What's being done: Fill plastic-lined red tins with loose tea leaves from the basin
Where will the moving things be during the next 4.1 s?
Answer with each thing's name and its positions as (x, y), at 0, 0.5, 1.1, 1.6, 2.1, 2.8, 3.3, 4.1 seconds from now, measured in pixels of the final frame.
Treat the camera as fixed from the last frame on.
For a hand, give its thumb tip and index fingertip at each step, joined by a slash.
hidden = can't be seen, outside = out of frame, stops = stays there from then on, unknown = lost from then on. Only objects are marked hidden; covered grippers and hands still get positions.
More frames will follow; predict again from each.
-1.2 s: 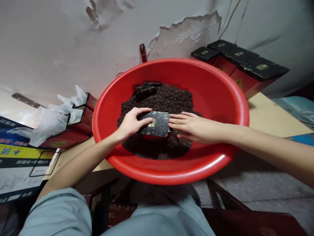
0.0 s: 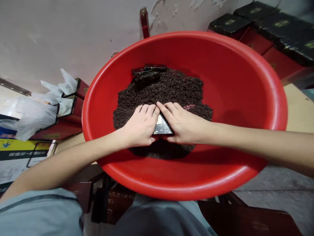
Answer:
red tea tin: (162, 132) (160, 130) outside (273, 5) (261, 36) (250, 43) (247, 42) (247, 42)
black tin lid: (162, 125) (161, 123) outside outside (262, 17) (252, 30) (249, 31) (249, 31)
left hand: (156, 135)/(159, 110) (153, 132)/(159, 108) outside unknown

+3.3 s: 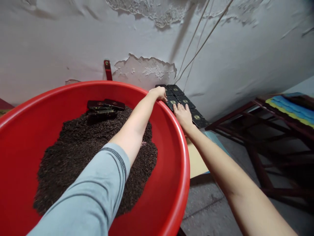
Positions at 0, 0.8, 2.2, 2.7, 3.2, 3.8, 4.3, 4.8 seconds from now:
red tea tin: outside outside (6, 136) (90, 182) (101, 168) (98, 171) (84, 215) (92, 209)
translucent plastic liner bag: outside outside (42, 110) (109, 164) (113, 153) (101, 148) (84, 204) (93, 198)
left hand: (165, 102)/(165, 99) (140, 112)/(145, 103) (0, 162)/(22, 157) (106, 157)/(102, 151) (101, 149)/(109, 145) (80, 152)/(79, 139) (47, 201)/(68, 198) (61, 230)/(98, 191)
right hand: (174, 112)/(174, 104) (167, 104)/(167, 92) (29, 133)/(33, 130) (104, 121)/(98, 117) (108, 135)/(101, 127) (102, 151)/(110, 148) outside/(71, 235) (93, 224)/(97, 213)

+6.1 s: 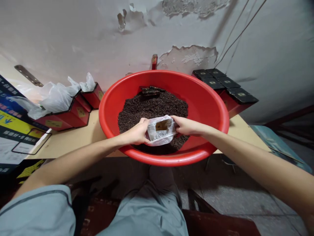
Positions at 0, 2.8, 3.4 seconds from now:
red tea tin: (161, 134) (156, 122) (156, 127)
translucent plastic liner bag: (161, 130) (157, 117) (156, 124)
left hand: (152, 142)/(157, 121) (161, 120)/(165, 117) (146, 123)/(154, 123)
right hand: (178, 130)/(162, 123) (163, 123)/(161, 103) (167, 124)/(161, 114)

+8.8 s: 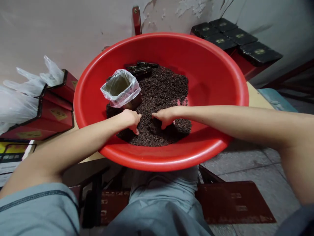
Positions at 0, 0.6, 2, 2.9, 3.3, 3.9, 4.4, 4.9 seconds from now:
right hand: (162, 129)/(151, 117) (161, 133)/(151, 127) (164, 143)/(151, 127) (156, 131)/(151, 127) (121, 77)/(121, 73) (141, 84)/(137, 78) (168, 145)/(151, 127) (166, 135)/(156, 132)

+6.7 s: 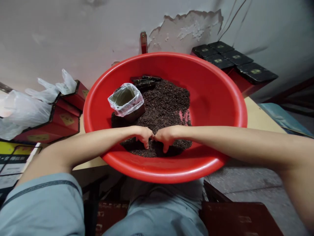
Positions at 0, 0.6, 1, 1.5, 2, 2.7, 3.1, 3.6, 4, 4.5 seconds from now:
left hand: (147, 151)/(153, 141) (144, 111)/(150, 106) (122, 86)/(128, 79) (120, 90)/(127, 82) (119, 91)/(126, 87) (151, 157)/(155, 137) (143, 159)/(154, 150) (141, 161)/(154, 153) (153, 161)/(153, 156) (153, 159)/(151, 159)
right hand: (166, 154)/(155, 144) (151, 114)/(145, 109) (127, 85)/(120, 81) (125, 86)/(121, 82) (126, 86)/(124, 84) (173, 156)/(158, 139) (172, 166)/(161, 150) (170, 167)/(157, 153) (164, 168)/(159, 157) (162, 167)/(162, 158)

